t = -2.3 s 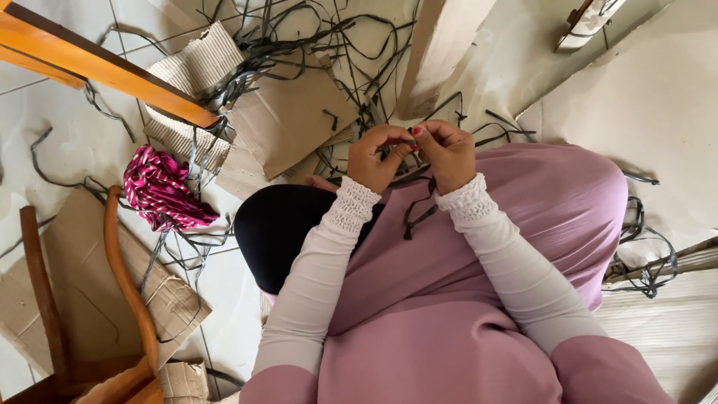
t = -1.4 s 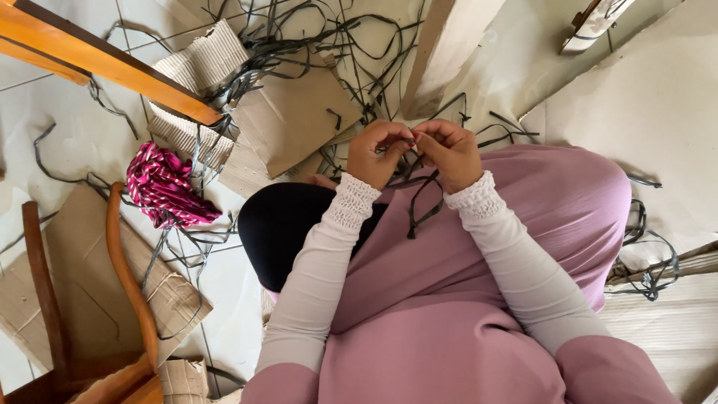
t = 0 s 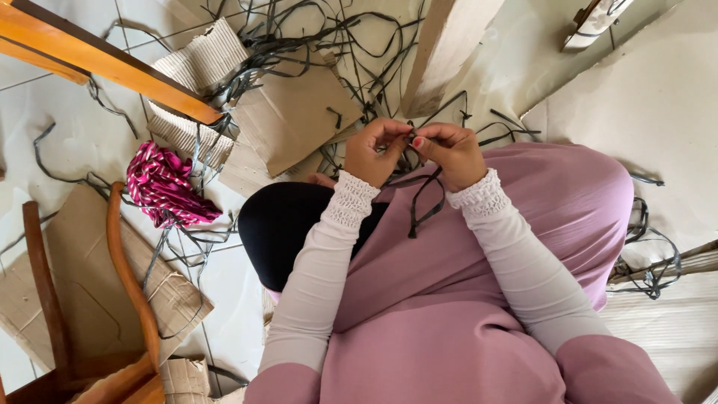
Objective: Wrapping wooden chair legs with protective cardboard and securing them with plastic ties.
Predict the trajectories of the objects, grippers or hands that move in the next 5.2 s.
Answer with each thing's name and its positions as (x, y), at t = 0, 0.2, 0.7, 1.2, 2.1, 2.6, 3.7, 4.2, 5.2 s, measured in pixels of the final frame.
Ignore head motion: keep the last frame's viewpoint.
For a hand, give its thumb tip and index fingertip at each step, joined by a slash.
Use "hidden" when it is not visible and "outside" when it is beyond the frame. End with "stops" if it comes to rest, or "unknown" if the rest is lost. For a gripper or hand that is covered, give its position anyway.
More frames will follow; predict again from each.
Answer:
left hand: (406, 133)/(411, 125) (407, 130)/(416, 122) (407, 126)/(412, 127) (386, 121)/(393, 131) (396, 117)/(403, 114) (406, 132)/(405, 117) (391, 126)/(402, 126) (401, 137)/(409, 140) (405, 144)/(414, 127)
right hand: (411, 139)/(415, 135) (413, 137)/(417, 134) (408, 139)/(414, 136) (397, 151)/(401, 144) (400, 146)/(401, 136) (415, 133)/(417, 124) (418, 132)/(410, 130) (412, 155)/(404, 154) (409, 133)/(408, 137)

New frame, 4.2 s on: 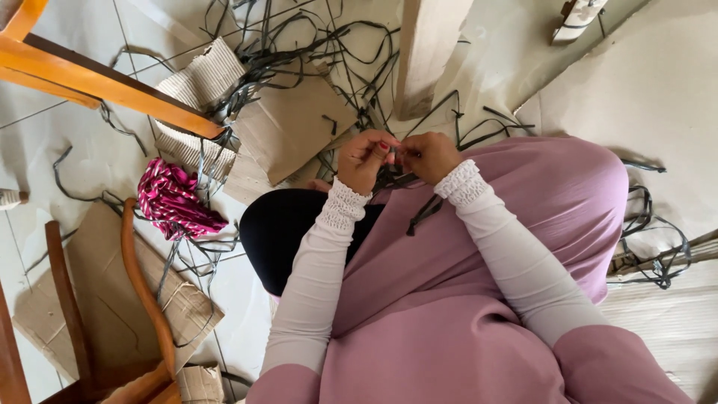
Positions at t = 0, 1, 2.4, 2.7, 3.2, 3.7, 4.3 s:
long black plastic tie: (408, 177) (408, 168) (401, 141) (403, 139) (389, 122) (389, 162) (343, 131)
left hand: (389, 138)/(397, 140) (397, 145)/(405, 128) (356, 124)/(341, 88) (404, 155)/(406, 127) (330, 116)/(357, 120) (393, 140)/(400, 120) (288, 118)/(296, 104)
right hand: (405, 155)/(397, 155) (401, 134)/(400, 137) (409, 121)/(410, 127) (400, 130)/(400, 133) (415, 124)/(415, 127) (391, 145)/(404, 171) (423, 125)/(418, 128)

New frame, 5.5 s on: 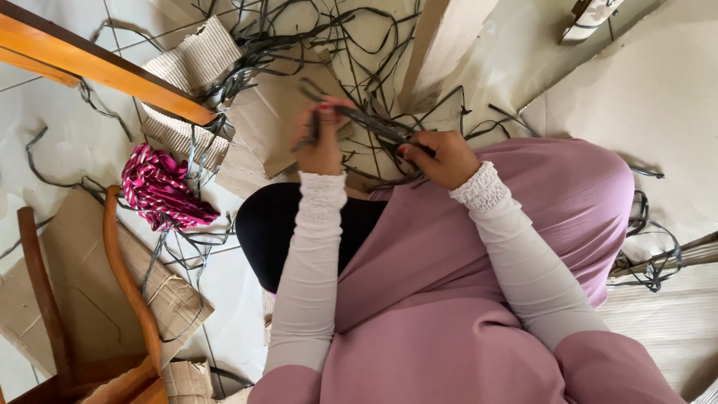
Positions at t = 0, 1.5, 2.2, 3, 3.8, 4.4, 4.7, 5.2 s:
long black plastic tie: (376, 126) (382, 121) (411, 150) (354, 121) (385, 123) (406, 129) (430, 113) (403, 133)
left hand: (331, 100)/(345, 103) (358, 103)/(364, 101) (413, 137)/(408, 107) (315, 96)/(332, 97) (352, 100)/(370, 123) (419, 158)/(415, 154) (355, 107)/(369, 97) (423, 159)/(444, 160)
right hand: (404, 147)/(411, 157) (404, 140)/(408, 160) (430, 117)/(431, 135) (442, 110)/(442, 131) (435, 112)/(435, 136) (401, 126)/(398, 128) (496, 84)/(482, 93) (392, 166)/(399, 128)

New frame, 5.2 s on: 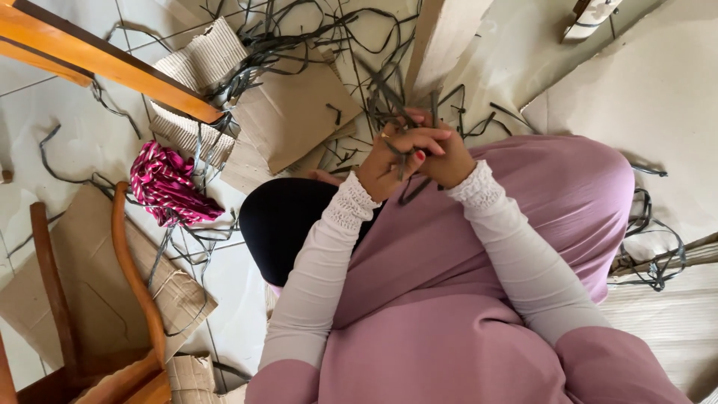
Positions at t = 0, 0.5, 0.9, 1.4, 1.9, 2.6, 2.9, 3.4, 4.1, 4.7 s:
long black plastic tie: (404, 129) (515, 140) (514, 188) (631, 202) (619, 194) (666, 170) stops
black plastic tie: hidden hidden hidden hidden hidden hidden hidden (399, 136) (391, 131) (391, 121)
left hand: (423, 152)/(444, 154) (436, 153)/(443, 177) (538, 187)/(525, 148) (669, 208)/(682, 184) (629, 202)/(657, 193) (572, 194)/(595, 188) (441, 179)/(448, 162) (415, 205)/(414, 187) (397, 188)/(393, 177) (398, 117)/(398, 111)
right hand: (393, 161)/(400, 124) (559, 102)/(536, 136) (562, 168)/(535, 148) (653, 205)/(656, 191) (621, 216)/(666, 186) (580, 209)/(596, 174) (491, 211)/(482, 189) (421, 182)/(423, 175) (406, 145)/(411, 126) (398, 122)/(393, 126)

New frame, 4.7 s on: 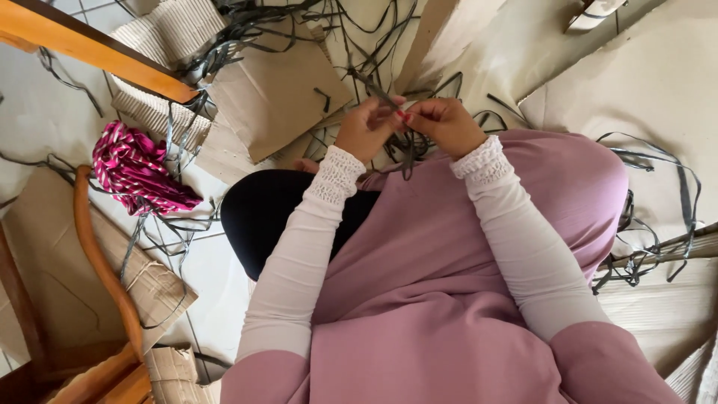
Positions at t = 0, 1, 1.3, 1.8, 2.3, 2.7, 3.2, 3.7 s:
short black plastic tie: hidden hidden hidden (396, 150) (393, 147) (406, 150) (447, 146) (506, 112)
left hand: (406, 113)/(404, 105) (409, 107)/(406, 115) (380, 98)/(391, 105) (378, 164)/(369, 175) (388, 166)/(375, 153) (393, 152)/(401, 138) (408, 141)/(406, 150) (461, 87)/(466, 91)
right hand: (404, 118)/(399, 122) (411, 131)/(408, 137) (434, 112)/(429, 116) (416, 120)/(417, 122) (414, 136)/(416, 137) (417, 143)/(411, 141) (470, 122)/(467, 139) (505, 101)/(505, 87)

